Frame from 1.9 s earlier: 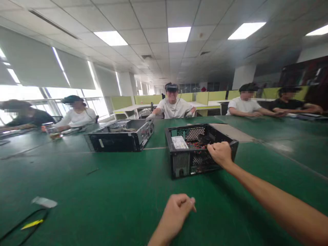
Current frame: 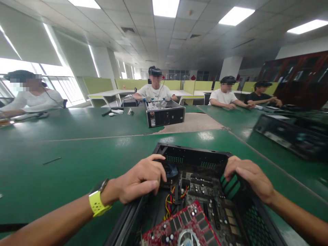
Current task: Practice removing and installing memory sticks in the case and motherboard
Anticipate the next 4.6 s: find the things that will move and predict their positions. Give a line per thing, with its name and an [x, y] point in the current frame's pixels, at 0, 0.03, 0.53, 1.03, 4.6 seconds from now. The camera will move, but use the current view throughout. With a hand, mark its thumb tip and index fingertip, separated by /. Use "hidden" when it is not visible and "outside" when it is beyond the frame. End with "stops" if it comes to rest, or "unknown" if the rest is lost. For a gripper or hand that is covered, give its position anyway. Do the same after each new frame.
open black computer case: [195, 205] [196, 204] [191, 202] [191, 215] [171, 211]
left hand: [162, 182]/[158, 204] [162, 181]/[155, 204] [156, 175]/[139, 205] [137, 178]/[143, 164] [164, 144]/[155, 151]
right hand: [237, 170]/[229, 182] [238, 169]/[232, 184] [239, 168]/[246, 187] [269, 164]/[247, 173] [170, 143]/[176, 148]

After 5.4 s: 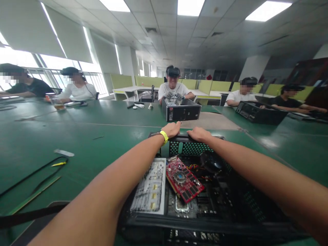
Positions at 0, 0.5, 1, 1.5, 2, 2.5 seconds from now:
red graphics card: [183, 180] [183, 180] [183, 180] [183, 180] [185, 182] [186, 191]
right hand: [186, 132]/[190, 136] [174, 132]/[178, 136] [189, 131]/[194, 138] [197, 149]/[199, 151] [217, 193]/[233, 211] [203, 179]/[204, 175]

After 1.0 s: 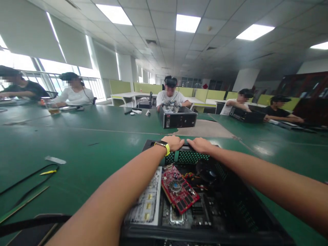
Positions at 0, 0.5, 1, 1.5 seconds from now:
open black computer case: [195, 198] [187, 197] stops
red graphics card: [179, 189] [179, 189] [182, 192] [183, 201]
left hand: [185, 139]/[177, 143] [191, 143]/[187, 143] [197, 184]/[191, 184] [185, 198]/[192, 192]
right hand: [187, 138]/[191, 145] [194, 158]/[196, 160] [213, 203]/[230, 222] [200, 189]/[201, 184]

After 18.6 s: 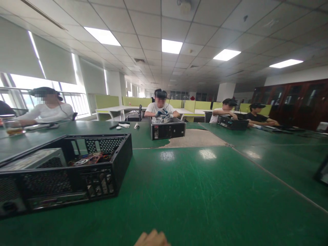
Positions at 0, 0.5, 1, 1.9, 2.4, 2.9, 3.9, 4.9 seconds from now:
open black computer case: [69, 171] [75, 169] [142, 184] [178, 206] [178, 206] [178, 206] [178, 206] [133, 196]
red graphics card: [90, 160] [90, 160] [90, 160] [175, 197] [187, 182] [178, 178] [162, 171] [162, 171]
green memory stick: hidden hidden [223, 185] [187, 173] [198, 178] hidden hidden [198, 186]

